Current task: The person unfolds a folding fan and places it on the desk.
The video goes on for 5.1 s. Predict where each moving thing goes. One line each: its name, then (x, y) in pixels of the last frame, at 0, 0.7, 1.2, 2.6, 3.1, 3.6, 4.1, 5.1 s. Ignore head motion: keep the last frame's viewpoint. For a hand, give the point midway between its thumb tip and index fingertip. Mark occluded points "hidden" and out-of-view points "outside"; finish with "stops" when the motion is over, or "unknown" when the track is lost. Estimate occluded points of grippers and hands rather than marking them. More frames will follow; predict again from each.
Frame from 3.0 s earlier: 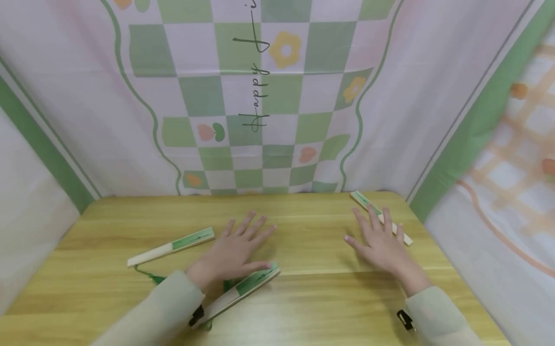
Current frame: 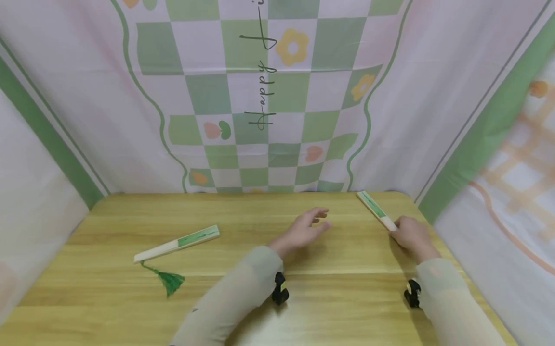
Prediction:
green bamboo folding fan: (385, 218) (379, 222) (360, 219) (319, 230) (301, 232) (280, 234) (267, 239) (269, 246)
left hand: (342, 214) (339, 206) (335, 211) (315, 212) (297, 214) (276, 219) (267, 226) (275, 232)
right hand: (405, 231) (398, 240) (381, 235) (339, 234) (317, 240) (295, 242) (283, 248) (281, 244)

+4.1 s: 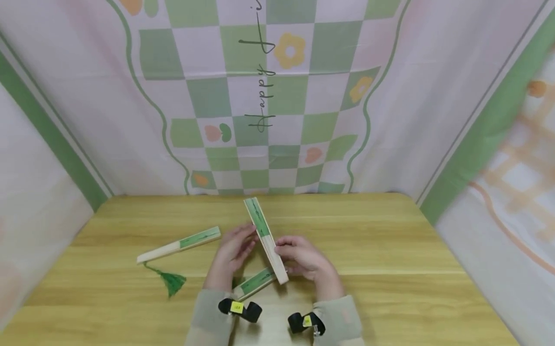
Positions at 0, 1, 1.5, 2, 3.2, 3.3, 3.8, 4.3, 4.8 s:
green bamboo folding fan: (266, 238) (268, 246) (269, 247) (270, 244) (271, 235) (271, 234) (273, 231) (276, 227) (277, 225)
right hand: (283, 249) (281, 245) (283, 246) (285, 244) (294, 238) (295, 237) (299, 235) (306, 233) (312, 231)

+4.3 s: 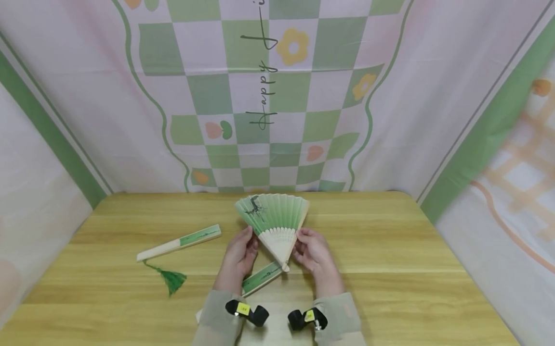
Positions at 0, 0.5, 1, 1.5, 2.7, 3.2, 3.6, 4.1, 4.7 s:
green bamboo folding fan: (277, 226) (278, 223) (281, 220) (284, 218) (288, 211) (290, 210) (293, 211) (315, 209) (355, 208)
left hand: (265, 226) (264, 226) (264, 224) (263, 224) (263, 226) (258, 225) (250, 222) (262, 222) (299, 220)
right hand: (307, 231) (313, 230) (317, 229) (323, 230) (333, 228) (336, 227) (339, 226) (361, 223) (400, 225)

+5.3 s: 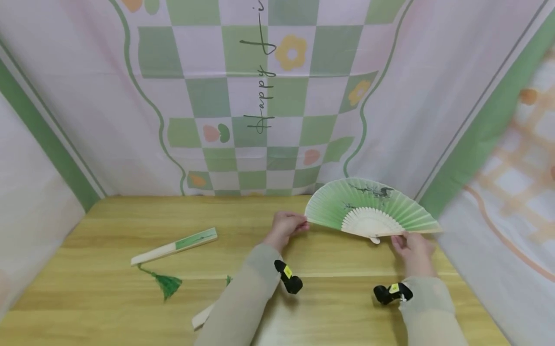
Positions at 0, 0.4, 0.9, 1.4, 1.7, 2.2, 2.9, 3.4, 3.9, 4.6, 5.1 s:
green bamboo folding fan: (371, 209) (373, 216) (370, 226) stops
green bamboo folding fan with tassel: (203, 316) (203, 316) (203, 316) (203, 316) (203, 316) (203, 316) (203, 316) (203, 316) (203, 316) (238, 293) (240, 294)
left hand: (318, 221) (321, 227) (319, 230) (312, 233) (298, 226) (273, 223) (241, 264) (236, 283) (237, 297) (243, 304) (243, 302)
right hand: (416, 228) (416, 230) (417, 234) (427, 237) (432, 237) (409, 219) (363, 219) (335, 233) (312, 256) (295, 270) (293, 271)

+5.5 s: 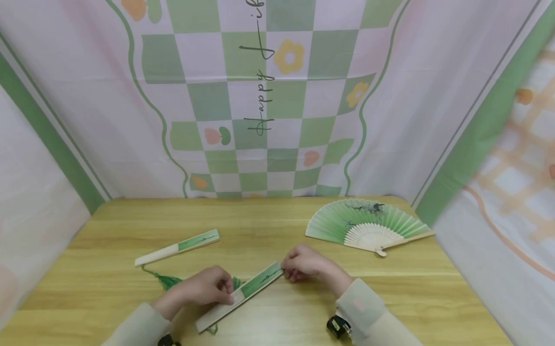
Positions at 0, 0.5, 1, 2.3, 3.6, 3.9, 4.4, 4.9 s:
green bamboo folding fan with tassel: (241, 295) (241, 290) (248, 287) (268, 279) (271, 283) (272, 281) stops
left hand: (245, 299) (247, 296) (256, 292) (277, 270) (278, 270) (277, 268) stops
right hand: (293, 269) (290, 261) (289, 251) (288, 239) (281, 243) (281, 242) (283, 241) (288, 241)

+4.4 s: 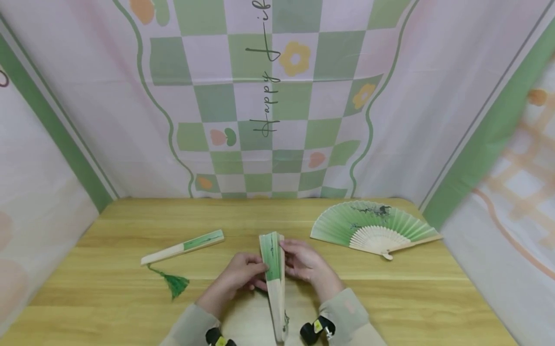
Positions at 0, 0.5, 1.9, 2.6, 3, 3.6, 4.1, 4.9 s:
green bamboo folding fan with tassel: (275, 282) (274, 280) (273, 274) (271, 269) (271, 266) (271, 259) (271, 252) (270, 242)
left hand: (281, 268) (279, 268) (268, 265) (262, 264) (260, 263) (254, 258) (247, 256) (242, 253)
right hand: (288, 243) (293, 242) (301, 240) (308, 239) (313, 238) (323, 237) (329, 236) (338, 235)

